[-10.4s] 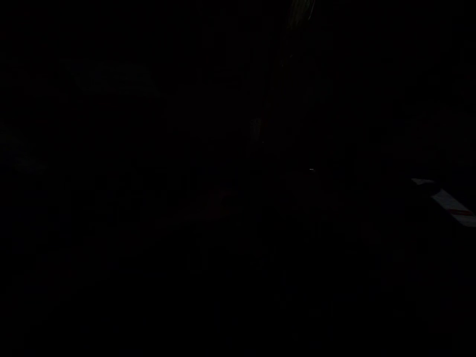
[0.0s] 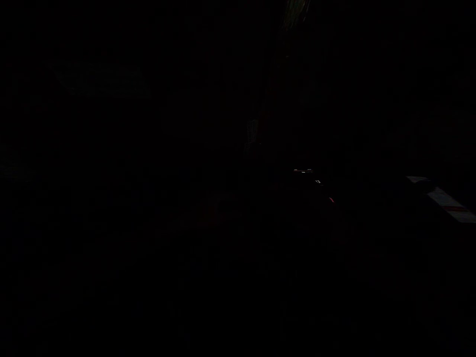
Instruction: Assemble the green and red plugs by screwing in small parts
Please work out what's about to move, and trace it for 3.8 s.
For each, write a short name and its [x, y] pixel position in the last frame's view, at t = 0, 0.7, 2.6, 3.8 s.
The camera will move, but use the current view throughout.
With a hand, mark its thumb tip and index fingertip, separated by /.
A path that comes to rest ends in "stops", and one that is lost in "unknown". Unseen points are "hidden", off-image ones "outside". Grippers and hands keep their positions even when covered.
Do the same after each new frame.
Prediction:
right hand: [266, 200]/[257, 189] [265, 200]/[256, 189] [269, 185]/[261, 180] [271, 213]/[263, 199]

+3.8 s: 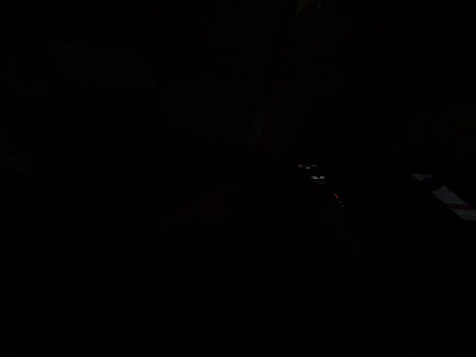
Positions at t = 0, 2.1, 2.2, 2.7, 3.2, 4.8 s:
left hand: [242, 195]/[244, 190] [244, 201]/[245, 194] [243, 200]/[245, 194] [244, 200]/[246, 193] [245, 186]/[248, 181] [244, 183]/[248, 178]
right hand: [278, 206]/[270, 192] [275, 169]/[267, 163] [264, 180]/[257, 174] [254, 189]/[246, 184] [257, 190]/[247, 186] [259, 196]/[251, 191]

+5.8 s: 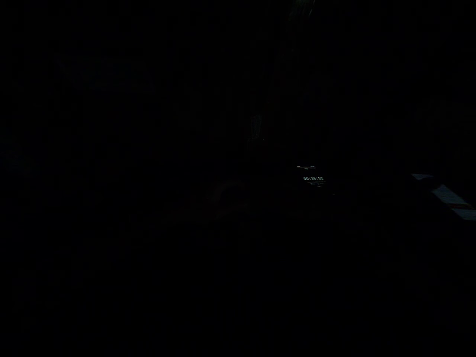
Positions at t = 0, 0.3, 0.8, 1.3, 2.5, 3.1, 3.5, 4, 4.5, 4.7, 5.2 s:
left hand: [245, 191]/[248, 184] [247, 195]/[249, 188] [244, 195]/[246, 186] [246, 209]/[246, 203] [243, 210]/[242, 205] stops
right hand: [258, 200]/[250, 192] [257, 201]/[250, 193] [265, 196]/[258, 190] [264, 206]/[264, 204] [259, 185]/[260, 190] [269, 185]/[268, 191] [269, 189]/[261, 194] [263, 194]/[252, 203] [263, 195]/[255, 205] [261, 184]/[263, 188] [263, 187]/[259, 193]

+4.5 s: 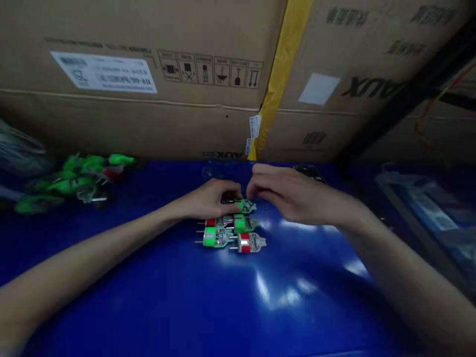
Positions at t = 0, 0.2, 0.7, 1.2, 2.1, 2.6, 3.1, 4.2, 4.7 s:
left hand: [244, 209]/[239, 205] [243, 208]/[239, 204] [243, 208]/[240, 204] [241, 208]/[250, 207] [243, 207]/[250, 207] [240, 208]/[249, 208] [238, 208]/[245, 203] [239, 207]/[242, 206] [240, 208]/[246, 204]
right hand: [261, 192]/[253, 202] [259, 182]/[261, 186] [261, 184]/[257, 191] [262, 187]/[255, 192] [264, 187]/[255, 189] [263, 184]/[252, 184] [253, 200]/[258, 202] [250, 204]/[252, 209] [253, 202]/[254, 206]

